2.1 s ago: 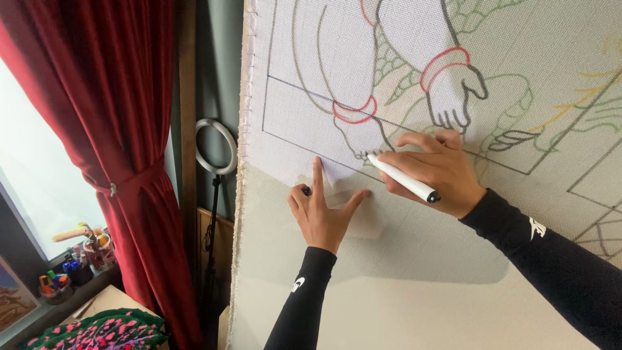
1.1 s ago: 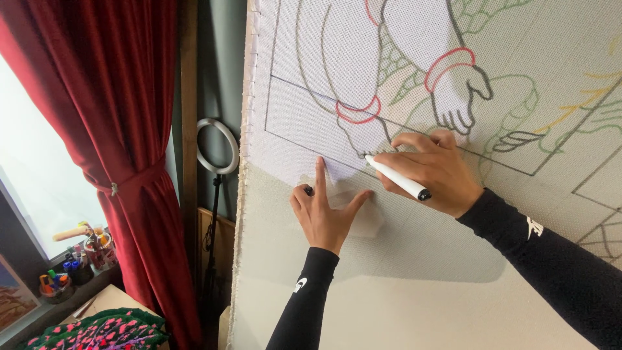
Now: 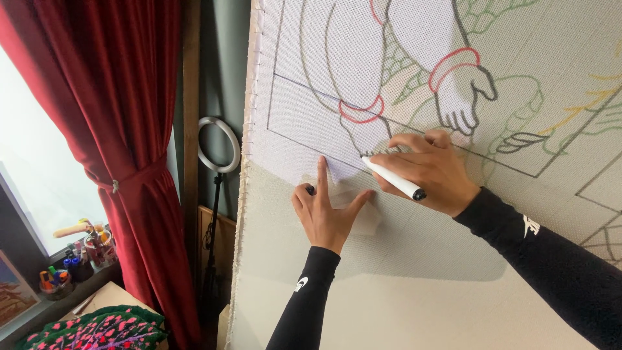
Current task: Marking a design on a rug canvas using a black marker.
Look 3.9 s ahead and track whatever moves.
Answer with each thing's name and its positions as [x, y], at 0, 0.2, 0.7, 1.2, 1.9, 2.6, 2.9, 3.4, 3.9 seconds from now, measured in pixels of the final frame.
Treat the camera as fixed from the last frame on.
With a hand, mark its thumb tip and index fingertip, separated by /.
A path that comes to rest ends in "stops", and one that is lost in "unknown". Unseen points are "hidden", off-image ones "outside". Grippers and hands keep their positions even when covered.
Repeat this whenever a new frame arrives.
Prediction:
white marker with black end: [394, 178] [393, 175] [386, 169] [380, 158] [369, 146] [398, 73] [392, 25] [399, 0] outside
black marker cap: [311, 191] [310, 190] [311, 190] [311, 190] [311, 190] [310, 191] [294, 178] [281, 162] [281, 163]
left hand: [371, 198]/[320, 161] [371, 197]/[321, 160] [372, 197]/[320, 160] [372, 197]/[321, 161] [371, 196]/[320, 161] [371, 196]/[320, 161] [353, 182]/[304, 149] [340, 172]/[288, 132] [341, 172]/[288, 132]
right hand: [375, 183]/[373, 160] [374, 180]/[370, 156] [369, 174]/[365, 150] [365, 163]/[364, 140] [354, 150]/[351, 126] [369, 75]/[379, 49] [368, 22]/outside outside outside

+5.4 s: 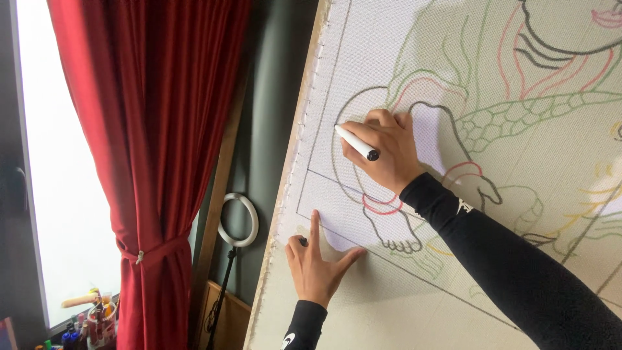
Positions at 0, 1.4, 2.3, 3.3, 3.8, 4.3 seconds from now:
white marker with black end: [357, 143] [363, 183] [383, 194] [392, 143] [386, 146] [381, 158]
right hand: [342, 140]/[343, 129] [350, 189]/[349, 182] [371, 211]/[368, 200] [370, 144]/[372, 128] [368, 145]/[369, 132] [364, 163]/[363, 154]

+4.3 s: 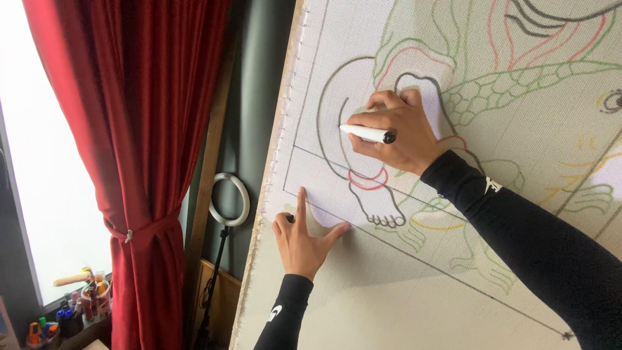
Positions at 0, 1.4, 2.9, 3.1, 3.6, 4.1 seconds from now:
white marker with black end: [367, 133] [385, 155] [424, 131] [422, 133] [421, 142] [418, 159]
right hand: [350, 138]/[350, 129] [366, 178]/[369, 167] [400, 132]/[403, 118] [398, 134]/[399, 120] [396, 149]/[399, 135] [391, 168]/[396, 154]

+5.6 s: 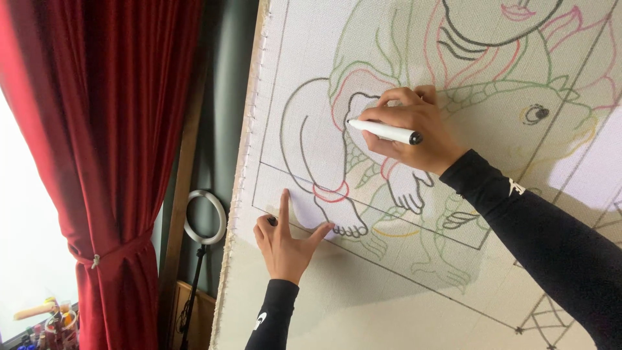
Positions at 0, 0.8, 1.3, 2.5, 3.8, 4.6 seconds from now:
white marker with black end: [385, 131] [382, 135] [389, 143] [412, 155] [518, 183] [531, 237]
black marker cap: [272, 222] [272, 220] [272, 221] [273, 221] hidden [389, 229]
left hand: [332, 229]/[284, 194] [332, 230]/[284, 193] [332, 230]/[283, 193] [331, 230]/[283, 192] [304, 225]/[302, 207] [395, 231]/[388, 212]
right hand: [363, 141]/[360, 124] [362, 145]/[361, 133] [368, 158]/[366, 145] [389, 177]/[389, 160] [485, 180]/[482, 165] [535, 243]/[515, 222]

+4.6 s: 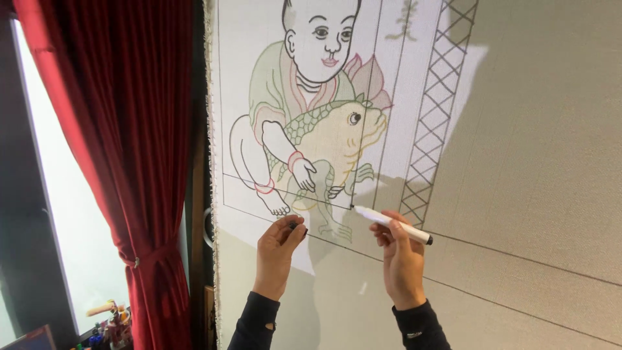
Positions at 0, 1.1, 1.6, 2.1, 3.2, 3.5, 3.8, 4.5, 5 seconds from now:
white marker with black end: [392, 224] [379, 234] [392, 178] [347, 77] [310, 36] [311, 37] [310, 39] [311, 35] [312, 41]
black marker cap: [298, 228] [308, 217] [283, 191] [256, 161] [266, 129] stops
left hand: [300, 228]/[299, 218] [300, 220]/[304, 223] [280, 197]/[286, 191] [271, 162]/[259, 167] [293, 142]/[260, 117] stops
right hand: [392, 227]/[383, 215] [392, 234]/[376, 224] [384, 173]/[384, 168] [330, 83]/[328, 70] [297, 47]/[300, 43] [298, 47]/[301, 44] [299, 48]/[301, 45] [298, 47]/[300, 44] [300, 52]/[302, 49]

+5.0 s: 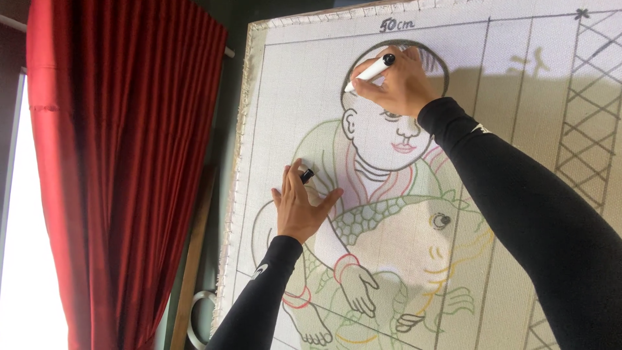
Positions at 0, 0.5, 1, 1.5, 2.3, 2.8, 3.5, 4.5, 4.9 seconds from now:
white marker with black end: [370, 72] [378, 62] [369, 74] [387, 53] [394, 48] [457, 32] [387, 70] [386, 71] [404, 53]
right hand: [355, 85]/[356, 82] [361, 74]/[361, 76] [353, 89]/[355, 86] [365, 69]/[365, 71] [372, 59]/[369, 62] [435, 41]/[428, 46] [371, 82]/[370, 80] [372, 85]/[372, 85] [381, 71]/[379, 69]

